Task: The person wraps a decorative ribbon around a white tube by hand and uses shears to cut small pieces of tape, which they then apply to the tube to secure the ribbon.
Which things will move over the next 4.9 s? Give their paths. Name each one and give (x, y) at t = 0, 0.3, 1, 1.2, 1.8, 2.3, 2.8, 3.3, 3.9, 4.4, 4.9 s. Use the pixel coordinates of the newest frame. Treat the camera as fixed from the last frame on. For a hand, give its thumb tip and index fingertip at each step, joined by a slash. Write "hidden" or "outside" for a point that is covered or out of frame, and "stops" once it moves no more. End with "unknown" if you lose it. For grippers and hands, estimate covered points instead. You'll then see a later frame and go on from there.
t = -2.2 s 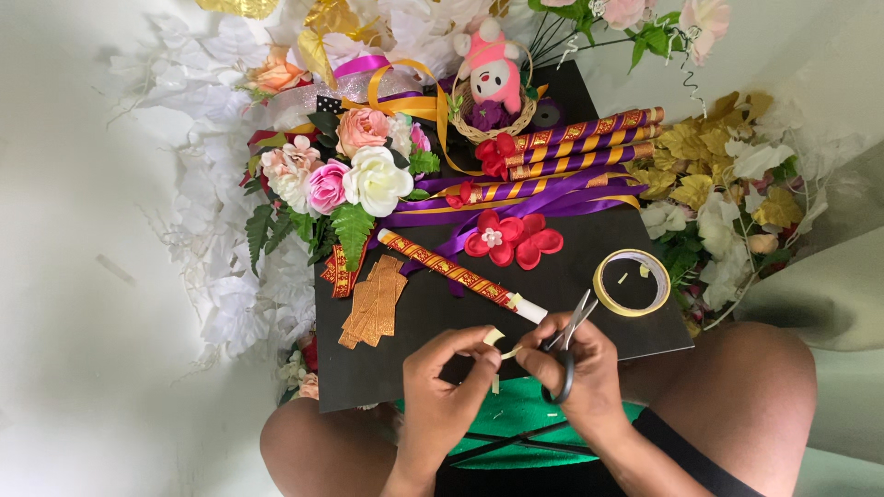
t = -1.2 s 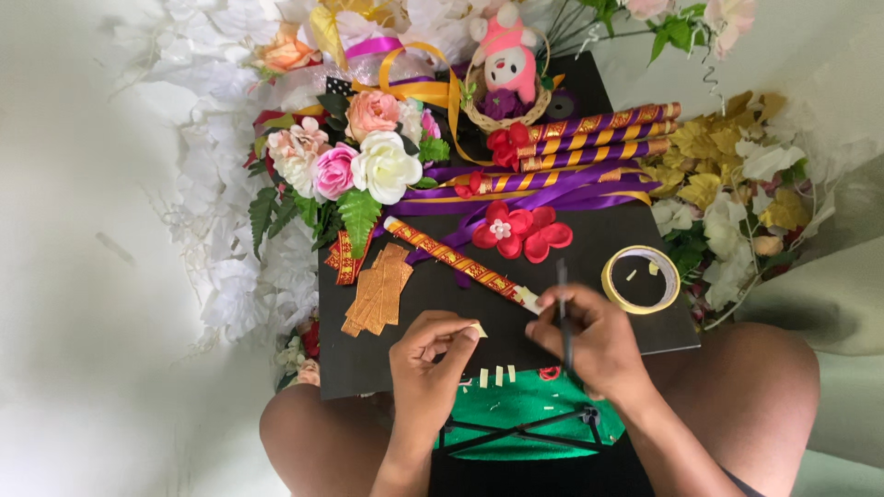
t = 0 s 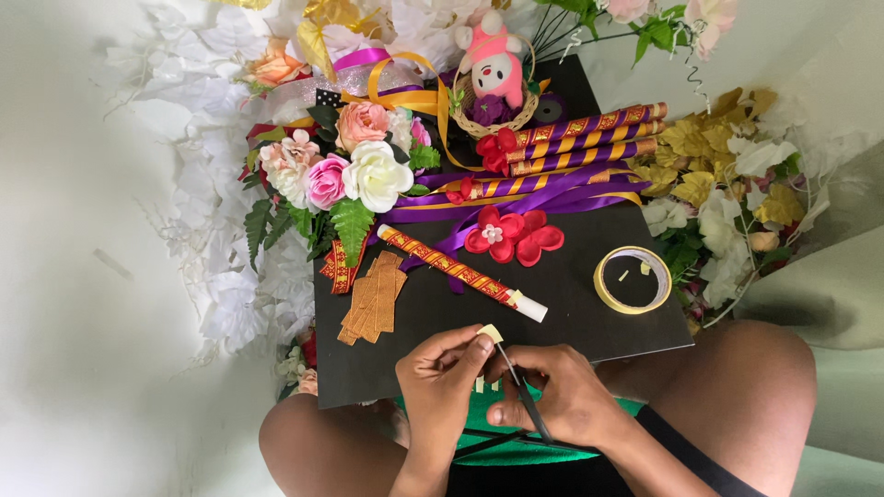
black-handled scissors: (519, 387) (518, 386) (513, 379) (521, 386) (551, 396) (548, 352) (511, 345) (586, 330) (576, 359) (564, 345) (557, 334)
small pale yellow tape piece: (488, 333) (491, 336) (484, 337) (456, 317) (473, 303) (463, 313) (433, 305) (464, 356) (466, 381) stops
small pale yellow tape piece: hidden hidden hidden (496, 347) (490, 346) (505, 362) (521, 375) stops
left hand: (488, 341)/(482, 327) (490, 344)/(485, 332) (488, 348)/(481, 336) (457, 333)/(432, 289) (484, 342)/(444, 273) (479, 347)/(433, 295) (440, 333)/(403, 286) (465, 365)/(454, 351) (462, 378)/(449, 378) (447, 340)/(442, 344) (501, 279)/(515, 280)
right hand: (484, 416)/(489, 385) (481, 411)/(492, 384) (480, 407)/(492, 390) (492, 427)/(496, 383) (522, 421)/(522, 375) (512, 356)/(520, 346) (524, 361)/(515, 342) (560, 350)/(576, 288) (573, 393)/(588, 349) (605, 365)/(574, 344) (584, 359)/(568, 333)

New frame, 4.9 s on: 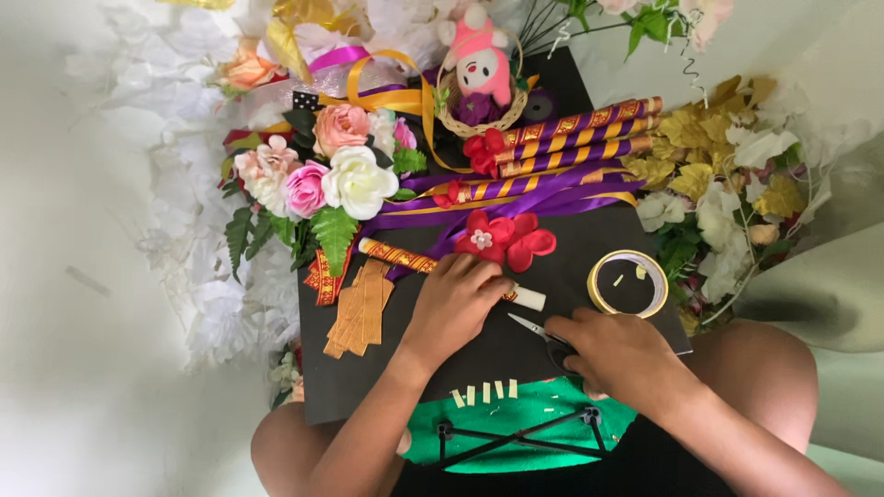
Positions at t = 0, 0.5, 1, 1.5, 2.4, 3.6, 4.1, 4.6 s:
short gold ribbon strip: hidden hidden hidden (374, 276) (442, 302) (440, 319) (465, 290) (470, 303)
small pale yellow tape piece: (512, 388) (512, 388) (512, 388) (512, 388) (509, 386) (456, 302) (470, 290) (484, 299)
left hand: (490, 286)/(505, 288) (496, 290)/(506, 287) (401, 287)/(418, 255) (370, 289)/(372, 287) (443, 299)/(446, 298) (458, 295)/(465, 297) (463, 294)/(465, 294) (473, 315)/(474, 284)
right hand: (578, 365)/(561, 338) (602, 366)/(561, 335) (716, 354)/(706, 340) (731, 339)/(772, 312) (511, 393)/(503, 377) (457, 311)/(454, 296) (475, 300)/(474, 279) (491, 289)/(483, 289)

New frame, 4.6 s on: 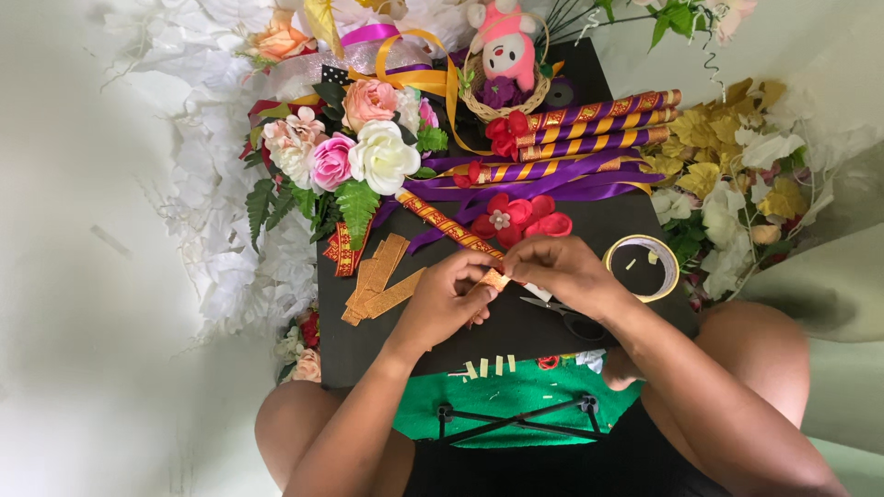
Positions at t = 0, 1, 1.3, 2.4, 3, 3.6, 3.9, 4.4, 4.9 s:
white tube wrapped in red and gold ribbon: (471, 243) (471, 243) (471, 243) (473, 298) (494, 316) (500, 312) (500, 312) (503, 313) (507, 316)
short gold ribbon strip: (490, 283) (495, 270) (510, 250) (571, 229) (516, 265) (511, 259) (510, 257) (510, 257) (509, 264)
small pale yellow tape piece: (503, 280) (498, 263) (514, 223) (569, 224) (501, 261) (492, 259) hidden hidden hidden
left hand: (493, 294)/(495, 265) (495, 272)/(489, 245) (500, 247)/(495, 199) (512, 259)/(493, 236) (504, 287)/(515, 256) (503, 275)/(514, 252) (497, 263)/(515, 256) (500, 260)/(510, 260) (498, 264)/(511, 264)
right hand: (511, 270)/(503, 270) (502, 272)/(497, 239) (515, 252)/(519, 238) (582, 230)/(578, 223) (526, 260)/(527, 254) (513, 261)/(518, 257) (506, 264)/(512, 258) (510, 262)/(515, 258) (513, 266)/(521, 251)

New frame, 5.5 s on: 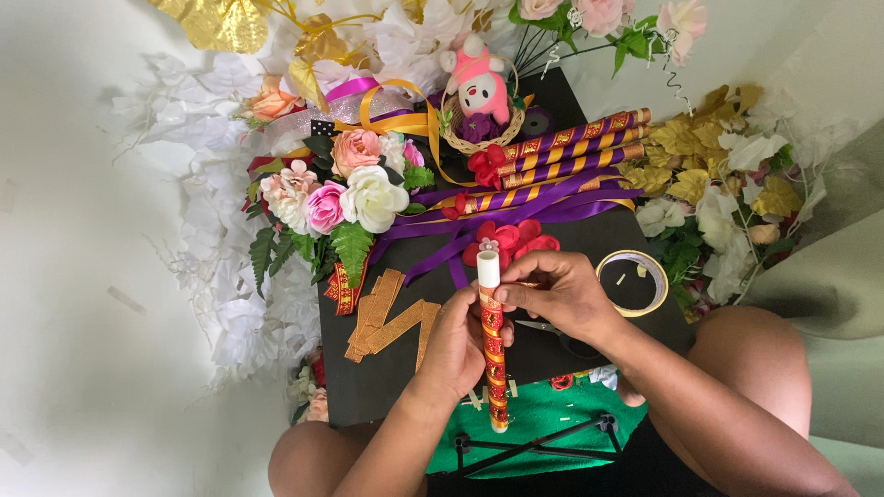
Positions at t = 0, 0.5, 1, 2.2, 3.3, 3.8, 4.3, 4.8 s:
white tube wrapped in red and gold ribbon: (493, 341) (495, 337) (499, 343) (498, 339) (496, 348) (486, 365) stops
short gold ribbon strip: (490, 295) (494, 288) (495, 290) (496, 286) (494, 290) (478, 299) (468, 295) (469, 295)
left hand: (483, 285)/(500, 292) (498, 306)/(488, 279) (501, 312)/(500, 284) (488, 302)/(496, 281) (487, 312)/(506, 287) (476, 308)/(496, 302) (469, 302)/(484, 296) (481, 320)/(488, 296)
right hand: (498, 296)/(502, 281) (502, 284)/(510, 267) (498, 285)/(508, 271) (501, 289)/(511, 279) (501, 287)/(493, 266) (477, 305)/(473, 285) (470, 296)/(470, 278) (466, 299)/(466, 281)

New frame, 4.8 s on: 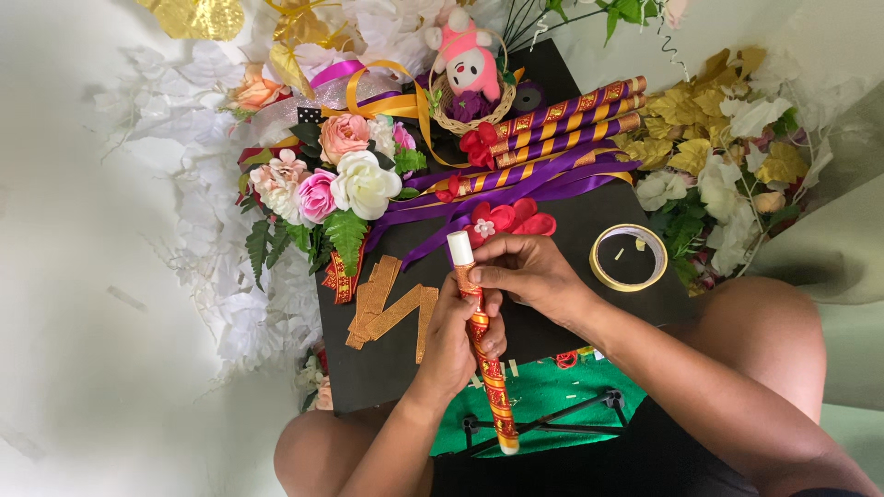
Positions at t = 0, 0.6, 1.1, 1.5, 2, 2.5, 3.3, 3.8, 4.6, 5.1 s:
white tube wrapped in red and gold ribbon: (483, 342) (480, 348) (476, 352) (432, 341) (430, 339) (449, 346) (467, 355) (468, 354) (480, 351) (479, 362)
short gold ribbon strip: (466, 276) (464, 278) (463, 281) (413, 272) (411, 269) (443, 272) (472, 282) (476, 282) (478, 279) (488, 288)
small pale yellow tape piece: (512, 369) (512, 369) (512, 369) (512, 369) (513, 364) (511, 299) (485, 289) (484, 286) (481, 290) (493, 292)
left hand: (479, 300)/(485, 276) (479, 304)/(484, 281) (458, 282)/(481, 271) (414, 276)/(432, 276) (416, 276)/(431, 278) (446, 279)/(461, 279) (479, 288)/(488, 290) (481, 289)/(493, 290) (481, 290)/(494, 286) (481, 294)/(504, 310)
right hand: (463, 280)/(462, 262) (466, 281)/(464, 264) (462, 289)/(464, 270) (502, 353)/(498, 347) (522, 370)/(517, 370) (521, 309)/(518, 298) (490, 294)/(483, 284) (490, 290)/(490, 256) (490, 285)/(494, 253) (495, 301)/(483, 283)

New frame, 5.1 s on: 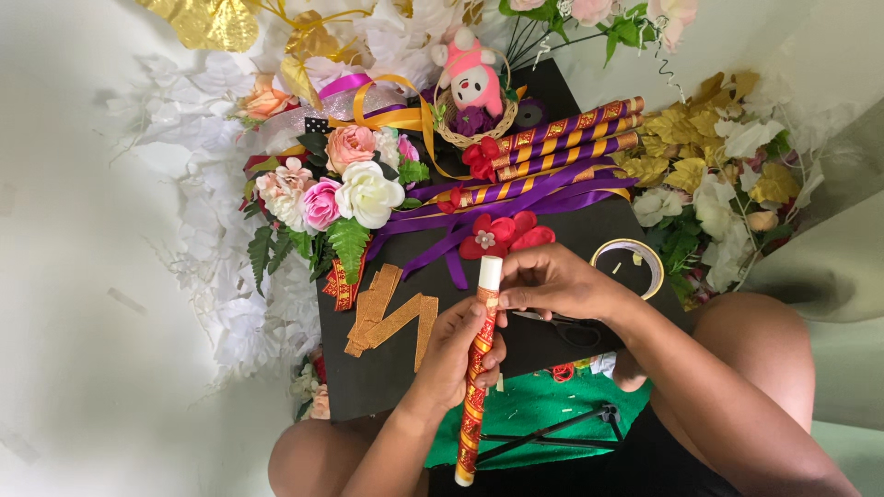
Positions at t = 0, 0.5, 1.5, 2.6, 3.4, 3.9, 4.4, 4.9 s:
white tube wrapped in red and gold ribbon: (478, 370) (487, 379) (496, 258) (482, 269) stops
short gold ribbon strip: (488, 298) (499, 302) (448, 241) (425, 258) stops
short gold ribbon strip: hidden hidden (405, 311) (392, 288) (482, 369) (470, 296) (474, 325) (485, 326)
small pale yellow tape piece: (500, 382) (500, 382) (500, 382) (494, 378) (485, 335) (478, 307) (502, 295) (497, 306)
left hand: (480, 304)/(502, 320) (493, 307)/(516, 310) (405, 323)/(405, 300) (390, 282)/(390, 268) (489, 351)/(498, 366) (478, 309)/(478, 301) (483, 313)/(487, 288) (496, 323)/(496, 288)
right hand: (494, 311)/(483, 293) (511, 300)/(521, 314) (525, 280)/(514, 259) (507, 407)/(494, 384) (490, 368)/(486, 368) (493, 325)/(494, 294) (512, 287)/(508, 289) (503, 298)/(500, 300)

